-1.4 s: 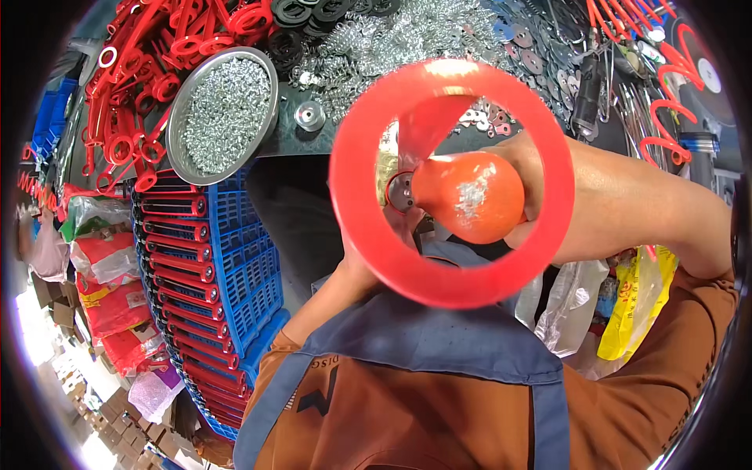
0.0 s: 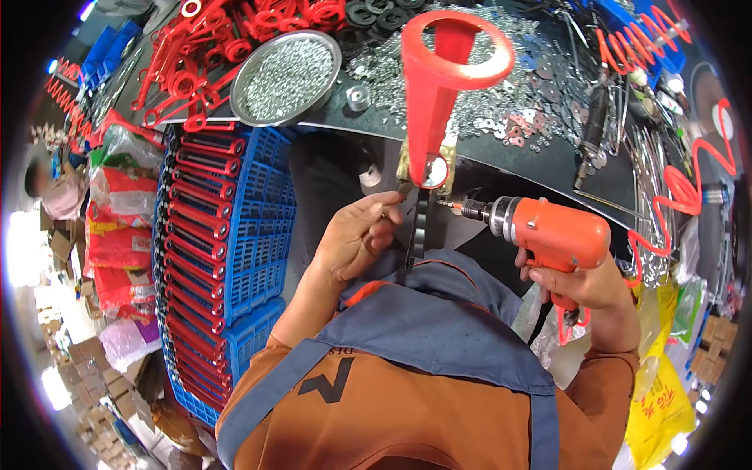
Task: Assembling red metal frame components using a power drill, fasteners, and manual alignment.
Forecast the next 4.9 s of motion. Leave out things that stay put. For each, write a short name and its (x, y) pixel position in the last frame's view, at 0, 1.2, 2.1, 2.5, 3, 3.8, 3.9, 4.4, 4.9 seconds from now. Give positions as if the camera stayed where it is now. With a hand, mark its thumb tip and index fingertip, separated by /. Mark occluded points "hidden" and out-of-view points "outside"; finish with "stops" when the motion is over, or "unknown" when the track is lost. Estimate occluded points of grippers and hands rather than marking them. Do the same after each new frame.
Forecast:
orange pneumatic drill: (552, 235) (484, 246) (474, 163) (492, 152) (614, 169) (621, 188) stops
red caulking gun frame with handle: (435, 106) (435, 106) (485, 120) (460, 104) (424, 113) (217, 120) (183, 130) (449, 101) (448, 78)
left hand: (377, 198)/(397, 196) (374, 186)/(381, 215) (446, 195)/(427, 157) (446, 198)/(423, 147) (398, 161)/(407, 99) (197, 166)/(311, 106) (192, 189)/(302, 118) (433, 155)/(450, 128) (430, 141)/(446, 117)
right hand: (532, 280)/(524, 238) (476, 278)/(466, 251) (506, 217)/(488, 182) (522, 216)/(508, 183) (620, 184)/(620, 176) (432, 202)/(404, 237) (440, 170)/(433, 166) (449, 126)/(453, 110) (467, 119)/(459, 84)

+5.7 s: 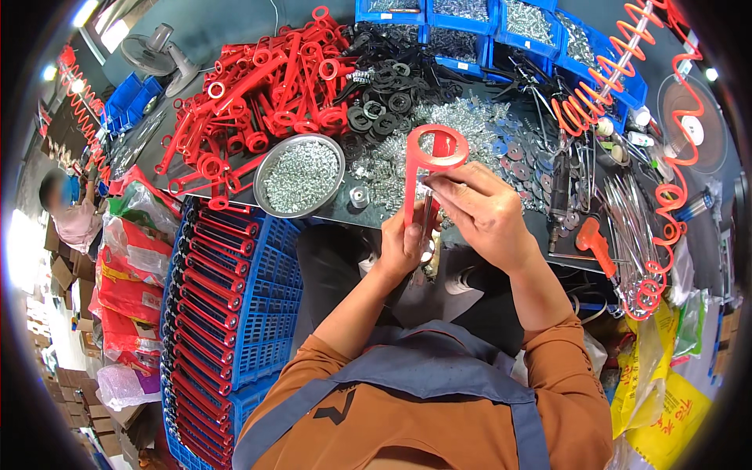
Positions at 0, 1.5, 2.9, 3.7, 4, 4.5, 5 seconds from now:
red caulking gun frame with handle: (425, 176) (398, 201) (439, 189) (438, 191) (435, 187) (252, 228) (319, 254)
black pneumatic screwdriver: (559, 188) (563, 198) (403, 71) (399, 79) (606, 45) (574, 197) (574, 197)
left hand: (416, 226)/(431, 204) (397, 235)/(418, 212) (425, 229)/(439, 211) (444, 222)/(436, 206) (440, 220)/(433, 206) (246, 221)/(271, 216) (348, 320)/(343, 300)
right hand: (442, 202)/(436, 182) (533, 197)/(540, 191) (418, 108)/(415, 72) (407, 111)/(404, 84) (574, 42)/(560, 25) (478, 239)/(492, 190) (449, 294)/(445, 270)

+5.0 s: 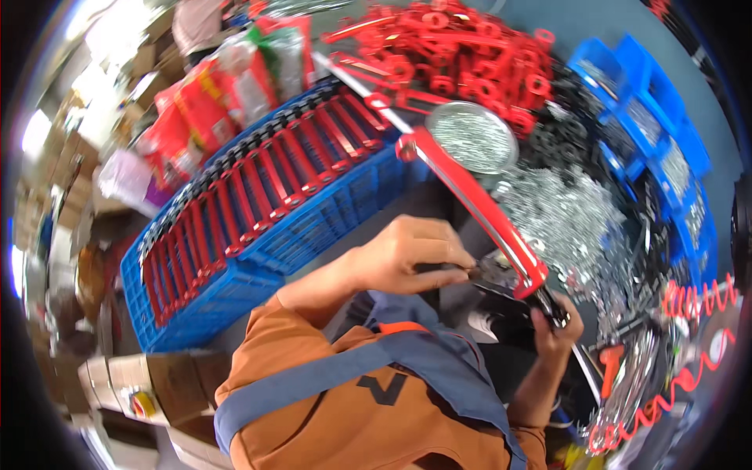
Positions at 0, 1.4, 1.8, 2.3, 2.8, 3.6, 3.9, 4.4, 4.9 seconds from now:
red caulking gun frame with handle: (476, 206) (146, 287) (149, 287) hidden hidden hidden hidden hidden hidden
black trigger handle with steel rod: hidden hidden hidden hidden hidden (682, 316) (533, 290) (484, 289) (491, 286)
left hand: (463, 272)/(477, 253) (151, 295)/(144, 302) (151, 294)/(144, 300) (242, 219)/(247, 209) (354, 209)/(368, 204) (474, 250)/(494, 246) (530, 294)/(571, 215) (497, 291)/(520, 277) (507, 286)/(518, 271)
right hand: (531, 311)/(540, 292) (407, 281)/(406, 265) (409, 278)/(407, 265) (544, 228)/(547, 223) (656, 318)/(654, 321) (633, 371)/(630, 374) (535, 367)/(537, 360) (494, 315)/(501, 304) (595, 278)/(597, 274)

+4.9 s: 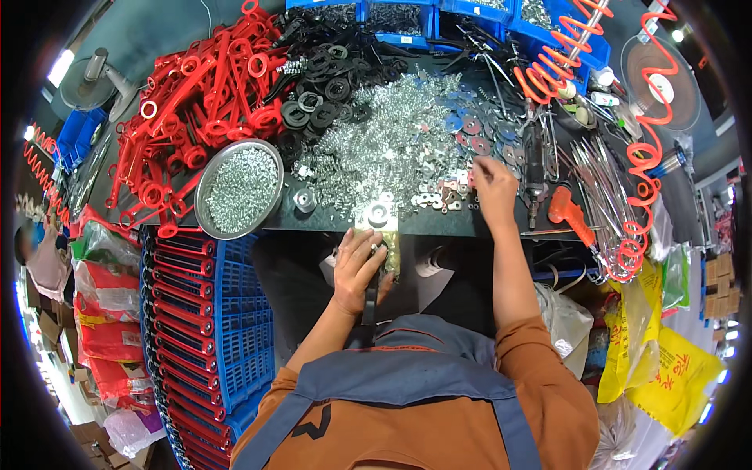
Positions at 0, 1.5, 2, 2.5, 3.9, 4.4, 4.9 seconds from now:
red caulking gun frame: hidden hidden hidden hidden (163, 201) (159, 231) (362, 180)
round perforated metal disc: hidden hidden hidden hidden (476, 183) (488, 178) (425, 246)
small dark metal plate: (475, 174) (378, 245) (377, 247) (377, 241) (381, 245) (381, 245) hidden
left hand: (390, 269)/(384, 249) (369, 268)/(369, 253) (372, 263)/(370, 257) (363, 267)/(377, 254) (205, 173)/(203, 171) (167, 259)/(168, 215) (385, 252)/(377, 196)
right hand: (473, 168)/(472, 161) (405, 251)/(393, 240) (401, 261)/(391, 242) (402, 259)/(391, 239) (487, 176)/(487, 181) (494, 177)/(489, 173) (442, 239)/(435, 243)

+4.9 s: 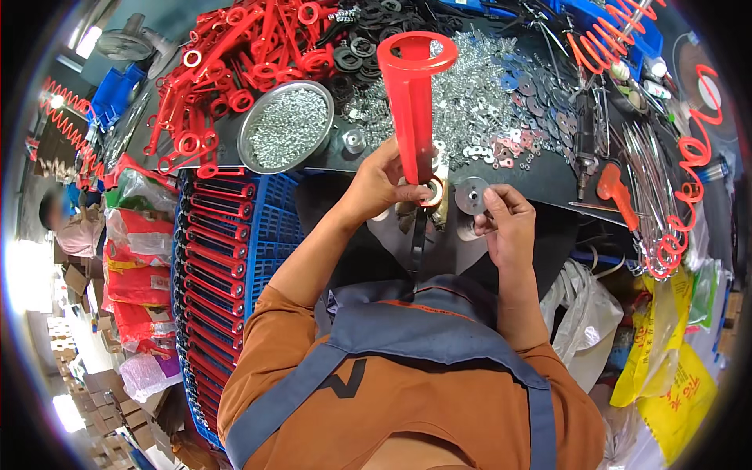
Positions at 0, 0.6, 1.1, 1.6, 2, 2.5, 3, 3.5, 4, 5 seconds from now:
orange pneumatic drill: (613, 188) (613, 188) (613, 188) (611, 185) (614, 167) (601, 165) (583, 162) (581, 199) (568, 216) (567, 224)
red caulking gun frame: (414, 117) (406, 133) (429, 128) (404, 118) stops
round perforated metal disc: (472, 195) (421, 184) (430, 190) hidden hidden hidden hidden hidden hidden (427, 194)
left hand: (431, 197)/(427, 139) (429, 219)/(407, 170) (431, 219)/(419, 193) (360, 150)/(342, 124) (316, 99)/(317, 94) (277, 80)/(282, 83) (412, 236)/(413, 231) (430, 242)/(431, 237) (433, 244)/(432, 254) (416, 241)/(414, 226)
right hand: (490, 190)/(483, 194) (433, 190)/(441, 194) (437, 193)/(448, 204) (569, 185)/(573, 178) (611, 176)/(608, 159) (609, 192)/(599, 182) (578, 216)/(568, 201) (561, 249)/(550, 227) (544, 268)/(532, 236) (531, 258)/(528, 210)

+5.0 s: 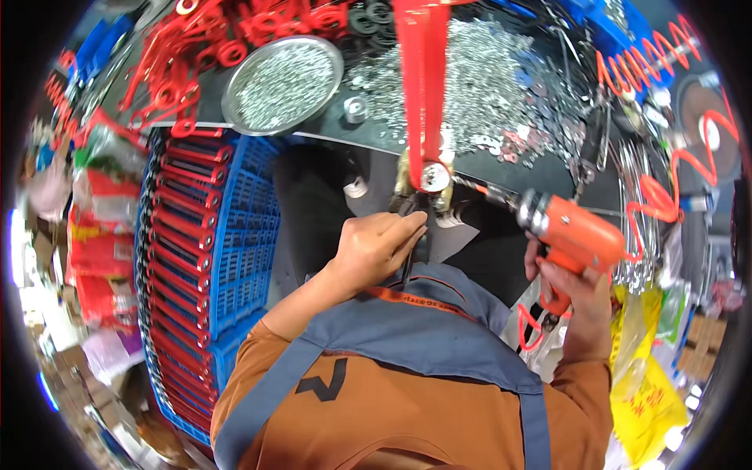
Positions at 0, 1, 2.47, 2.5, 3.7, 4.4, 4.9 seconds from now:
orange pneumatic drill: (572, 233) (502, 90) (542, 273) (542, 271) (535, 224) (461, 152) (613, 203)
black trigger handle with steel rod: (417, 241) (425, 259) (424, 243) (424, 243) (424, 243) (425, 242) (412, 229)
red caulking gun frame: (424, 82) (480, 109) (468, 101) (468, 101) (468, 101) (504, 115) (432, 103)
left hand: (419, 229)/(420, 214) (425, 211)/(429, 205) (386, 215)/(390, 214) (385, 215)/(390, 214) (413, 204)/(404, 194) (448, 202)/(428, 164) (311, 61)/(293, 36)
right hand: (545, 264)/(545, 216) (509, 180)/(501, 177) (515, 296)/(508, 260) (514, 296)/(507, 259) (521, 261)/(519, 217) (513, 211)/(493, 184) (619, 220)/(620, 211)

